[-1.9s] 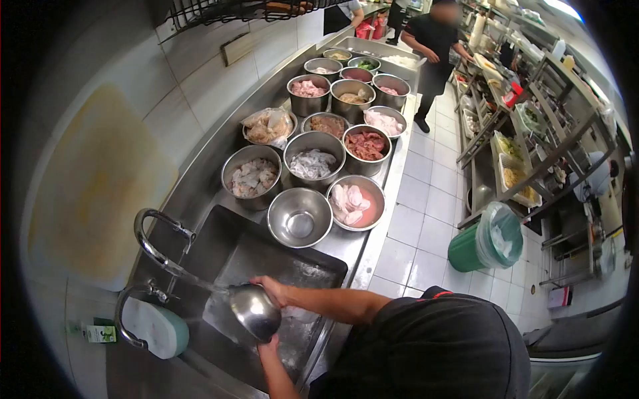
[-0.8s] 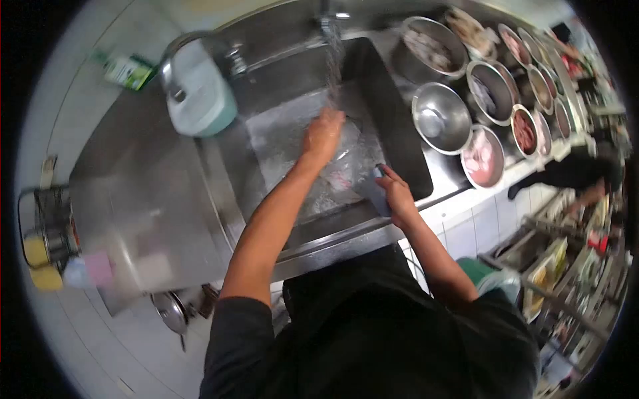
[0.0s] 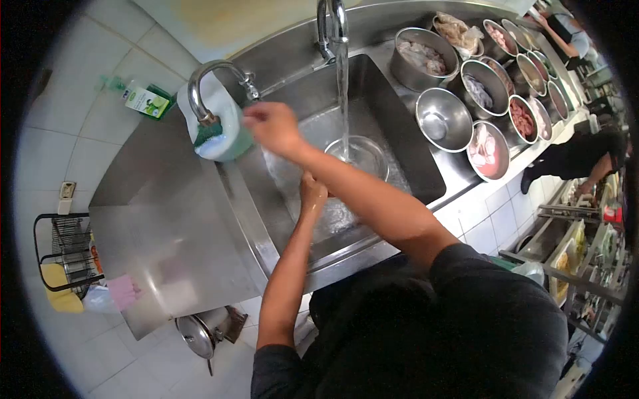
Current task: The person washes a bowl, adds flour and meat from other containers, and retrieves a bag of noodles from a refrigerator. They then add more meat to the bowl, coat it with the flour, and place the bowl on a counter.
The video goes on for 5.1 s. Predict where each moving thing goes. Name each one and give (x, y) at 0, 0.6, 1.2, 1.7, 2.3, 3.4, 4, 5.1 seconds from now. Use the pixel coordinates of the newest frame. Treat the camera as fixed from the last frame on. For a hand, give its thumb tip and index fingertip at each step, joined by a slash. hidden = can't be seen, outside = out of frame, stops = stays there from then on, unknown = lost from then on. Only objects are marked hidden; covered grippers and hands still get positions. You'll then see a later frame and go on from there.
steel bowl: (356, 163) (379, 142) (325, 187) (333, 234) (400, 171) (410, 199) (426, 199) (570, 243)
steel bowl: (444, 120) (444, 120) (358, 134) (401, 191) (478, 158) (417, 193) (422, 211) (566, 246)
left hand: (330, 173)/(324, 171) (353, 141)/(352, 136) (307, 198)/(302, 191) (315, 243)/(318, 233) (369, 185)/(361, 190) (377, 202)/(379, 202) (318, 49)/(323, 55) (573, 231)/(567, 235)
right hand: (248, 121)/(249, 117) (455, 133)/(443, 142) (384, 151)/(380, 157) (380, 196)/(373, 186) (491, 189)/(490, 180) (448, 201)/(444, 197) (442, 216)/(436, 195) (562, 262)/(575, 250)

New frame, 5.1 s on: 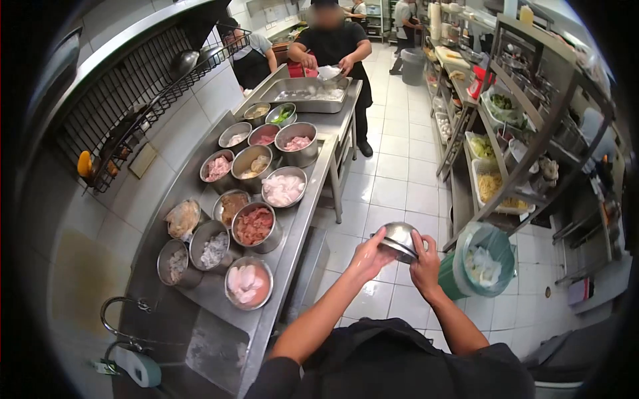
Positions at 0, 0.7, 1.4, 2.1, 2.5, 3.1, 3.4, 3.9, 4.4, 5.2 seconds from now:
steel bowl: (399, 238) (331, 127) (315, 120) hidden hidden hidden hidden hidden hidden hidden
steel mixing bowl: hidden hidden hidden (478, 75) (478, 75) (478, 75) (479, 74) (481, 78) (480, 68) (449, 66)
left hand: (381, 231)/(389, 236) (330, 125)/(326, 123) (326, 111)/(325, 115) (424, 55)/(424, 57) (445, 54)/(445, 56) (473, 61)/(473, 62) (476, 67)/(478, 68) (479, 70)/(480, 71) (475, 61)/(477, 62) (446, 59)/(448, 60)
right hand: (419, 258)/(414, 233) (439, 216)/(443, 208) (461, 197)/(461, 197) (455, 149)/(455, 150) (451, 158)/(451, 160) (445, 131)/(444, 133) (440, 121)/(439, 122) (435, 119)/(434, 120) (432, 118)/(431, 119) (434, 109)/(433, 109)

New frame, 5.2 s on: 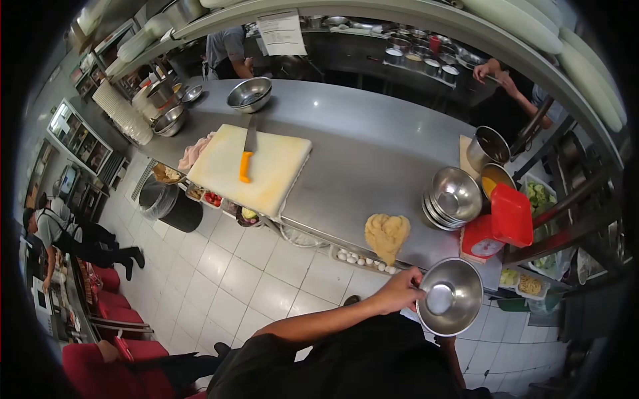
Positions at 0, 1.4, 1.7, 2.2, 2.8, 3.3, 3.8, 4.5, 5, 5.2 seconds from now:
steel mixing bowl: (449, 296) (539, 347) (554, 341) (578, 356) (582, 347) hidden hidden hidden hidden hidden
left hand: (425, 293)/(420, 283) (542, 341)/(542, 337) (558, 336)/(559, 332) (583, 350)/(585, 347) (584, 348)/(585, 345) unknown
right hand: (438, 325)/(435, 327) (518, 358)/(513, 361) (549, 351)/(546, 352) unknown

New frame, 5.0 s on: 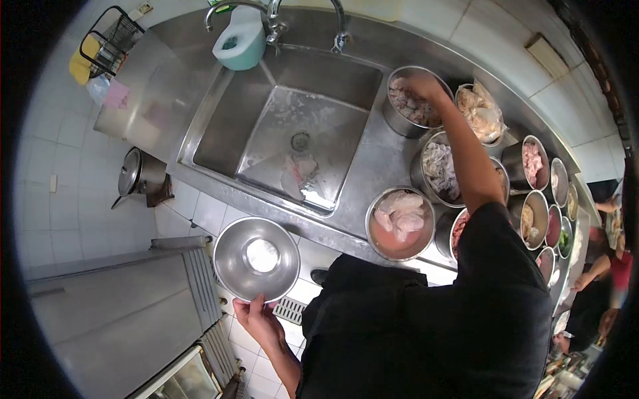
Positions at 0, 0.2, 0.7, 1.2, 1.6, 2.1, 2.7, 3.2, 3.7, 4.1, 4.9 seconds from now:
steel mixing bowl: (257, 259) (264, 254) (273, 252) (305, 235) (388, 218) (364, 291) (342, 359) (405, 357) (407, 353) (409, 336) outside
handful of raw shrimp: hidden hidden hidden (438, 99) (396, 234) (370, 299) (356, 355) (414, 350) (416, 347) (420, 334) outside
pale raw fish pieces: hidden hidden hidden hidden hidden hidden hidden hidden (573, 181) (581, 182) outside
left hand: (258, 295)/(250, 295) (262, 290)/(254, 290) (269, 289)/(260, 288) (292, 274)/(282, 274) (361, 253)/(352, 250) (343, 324)/(334, 318) (354, 381)/(350, 373) (416, 377)/(408, 370) (413, 376)/(409, 371) (415, 363)/(403, 361) outside
right hand: (401, 87)/(406, 89) (417, 82)/(419, 87) (426, 101)/(425, 97) (438, 93)/(435, 88) (409, 234)/(397, 227) (519, 262)/(519, 257) (554, 187)/(556, 187) (563, 178)/(561, 176) (574, 177)/(572, 174) (586, 180)/(583, 172) outside

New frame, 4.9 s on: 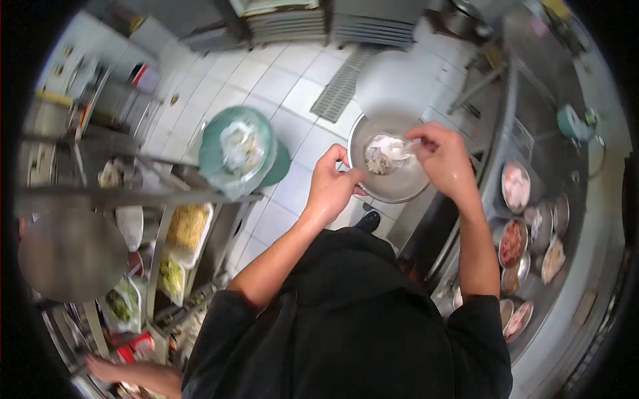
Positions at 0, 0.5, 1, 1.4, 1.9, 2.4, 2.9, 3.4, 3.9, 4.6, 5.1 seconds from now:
steel mixing bowl: (390, 158) (219, 210) (110, 246) (107, 247) (128, 275) (148, 275) (155, 277) (162, 269) (173, 251) (274, 68) (302, 7)
handful of raw shrimp: (377, 162) (234, 217) hidden hidden hidden hidden hidden hidden hidden hidden hidden
pale raw fish pieces: (405, 149) (233, 209) hidden hidden hidden hidden hidden hidden hidden hidden hidden
handful of floured seafood: hidden hidden hidden hidden hidden (131, 206) (129, 218) (133, 217) (136, 239) (264, 62) (298, 10)
left hand: (363, 173)/(352, 166) (214, 232)/(205, 234) (108, 264)/(107, 267) (104, 262)/(101, 262) (137, 297)/(135, 299) (156, 299)/(153, 301) (162, 300)/(160, 303) (167, 293)/(164, 293) (175, 272)/(172, 274) (260, 91)/(253, 90) (291, 22)/(283, 24)
right hand: (420, 148)/(410, 136) (238, 218)/(227, 213) (129, 245)/(129, 246) (137, 221)/(134, 214) (140, 215)/(142, 211) (135, 218)/(135, 211) (131, 222)/(133, 216) (137, 220)/(137, 215) (142, 237)/(135, 237) (261, 53)/(260, 46) (310, 7)/(302, 2)

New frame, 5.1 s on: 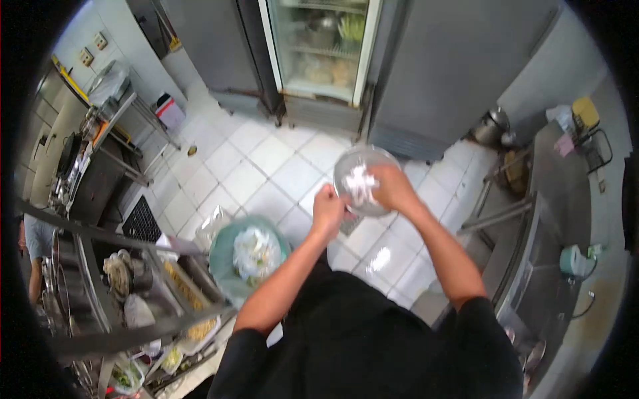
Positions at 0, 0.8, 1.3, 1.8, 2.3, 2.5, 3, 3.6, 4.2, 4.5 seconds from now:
steel mixing bowl: (366, 181) (434, 111) (429, 106) (424, 115) (421, 116) (420, 118) (418, 129) (417, 133) (418, 132) (416, 139)
handful of floured seafood: (360, 185) (430, 113) (425, 109) (421, 117) (419, 117) (417, 119) (416, 129) (414, 132) (415, 131) (413, 137)
glass refrigerator door: (319, 48) (319, 48) outside outside (250, 33) (240, 57) (268, 42) stops
left hand: (349, 199)/(339, 199) (398, 15)/(397, 7) outside outside (296, 52)/(282, 50) (293, 96)/(278, 99) (392, 84)/(393, 82) (382, 70)/(382, 68) (383, 74)/(384, 69) (380, 77)/(379, 72)
right hand: (376, 186)/(367, 172) (450, 123)/(449, 121) (446, 116)/(445, 114) (441, 120)/(439, 120) (437, 120)/(435, 118) (435, 124)/(432, 122) (433, 135)/(432, 136) (431, 139)/(430, 140) (430, 137)/(429, 139) (428, 144)/(428, 145)

